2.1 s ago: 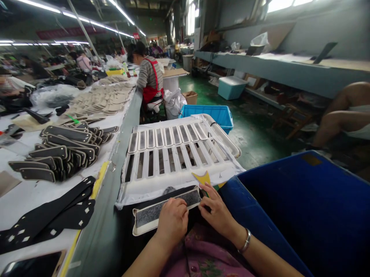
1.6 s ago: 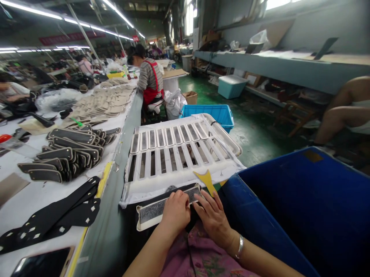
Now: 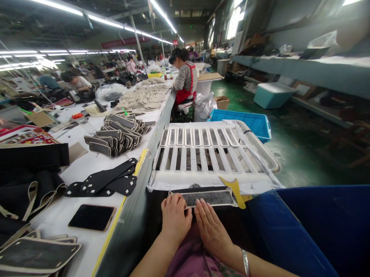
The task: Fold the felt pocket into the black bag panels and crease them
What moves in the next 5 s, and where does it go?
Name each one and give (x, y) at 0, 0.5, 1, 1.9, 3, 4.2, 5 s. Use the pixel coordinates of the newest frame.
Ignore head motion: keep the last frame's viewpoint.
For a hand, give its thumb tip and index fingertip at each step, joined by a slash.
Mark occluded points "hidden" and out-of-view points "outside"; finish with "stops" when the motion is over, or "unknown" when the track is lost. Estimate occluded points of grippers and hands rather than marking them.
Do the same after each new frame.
black bag with gray felt pocket: (202, 199) (201, 199) (202, 197) (218, 196) hidden (215, 201) (216, 203)
yellow plastic scraper: (235, 191) (235, 191) (235, 191) hidden (239, 192) (244, 193) (251, 210)
left hand: (186, 207)/(185, 208) (169, 208)/(169, 210) (185, 203)/(184, 189) (221, 205)/(223, 187) unknown
right hand: (202, 224)/(195, 208) (181, 224)/(175, 209) (213, 229)/(207, 208) (244, 187)/(244, 186) (228, 179)/(232, 184) (231, 185)/(235, 188) (239, 195)/(242, 200)

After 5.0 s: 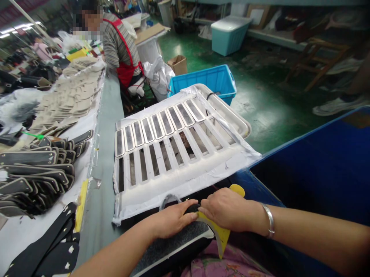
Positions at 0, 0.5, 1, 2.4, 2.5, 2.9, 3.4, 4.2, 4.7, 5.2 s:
black bag with gray felt pocket: (172, 246) (163, 244) (157, 246) (154, 248) (154, 247) (151, 247) (150, 248) (150, 245) (151, 246) (151, 250)
yellow plastic scraper: (222, 223) (233, 213) hidden (227, 238) (226, 238) (215, 238) (258, 244) (221, 207) (206, 190) (202, 192)
left hand: (197, 216)/(198, 201) (193, 219)/(193, 200) (198, 242)/(189, 200) (188, 232)/(193, 199) (187, 234)/(193, 199) (196, 249)/(190, 200) (190, 250)/(177, 210) (193, 240)/(183, 207) (195, 244)/(184, 209) (194, 244)/(184, 210)
right hand: (203, 211)/(209, 213) (220, 198)/(226, 211) unknown

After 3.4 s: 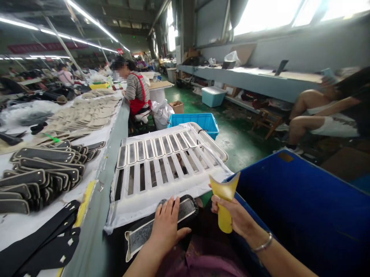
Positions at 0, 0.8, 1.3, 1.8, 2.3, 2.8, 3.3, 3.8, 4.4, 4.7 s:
black bag with gray felt pocket: (156, 226) (155, 227) (155, 229) (155, 231) (154, 224) (152, 227) (151, 228) (156, 225) (156, 225) (163, 222)
yellow plastic scraper: (224, 200) (207, 187) (198, 181) (196, 180) (195, 186) (194, 192) (176, 204) (152, 210) (122, 223) (126, 221)
left hand: (186, 227)/(177, 200) (187, 222)/(182, 198) (189, 224)/(182, 199) (188, 224)/(182, 200) (187, 224)/(181, 199) (189, 224)/(181, 199) (100, 240)/(113, 225) (106, 243)/(129, 227) (101, 248)/(131, 225) (115, 245)/(133, 233)

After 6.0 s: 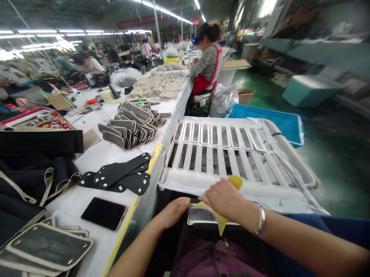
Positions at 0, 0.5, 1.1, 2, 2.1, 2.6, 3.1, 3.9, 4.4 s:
black bag with gray felt pocket: (213, 216) (228, 221) (229, 222) (230, 215) (232, 213) (234, 210) (233, 213) (242, 220) (229, 224)
yellow plastic scraper: (222, 209) outside (194, 264) (193, 251) (194, 249) (201, 238) (202, 242) (204, 249) (228, 230)
left hand: (190, 201)/(195, 203) (183, 204)/(194, 202) (171, 206)/(192, 200) (182, 204)/(193, 197) (185, 203)/(193, 197) (188, 200)/(195, 196) (194, 201)/(194, 198) (213, 199)/(208, 202) (187, 231)/(184, 209)
right hand: (202, 198)/(213, 200) (233, 265)/(224, 257) (194, 248)/(196, 260) (196, 239)/(190, 252) (196, 238)/(190, 252) (202, 234)/(194, 248) unknown

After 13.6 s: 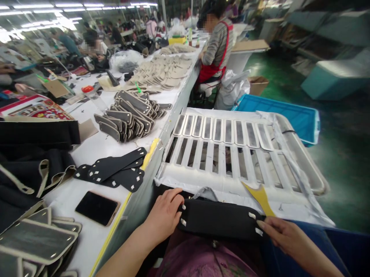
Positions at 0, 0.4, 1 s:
left hand: (174, 212)/(182, 207) (202, 225)/(202, 218) (243, 239)/(244, 228)
right hand: (253, 221)/(269, 235) (258, 221)/(271, 235) (267, 223)/(275, 238)

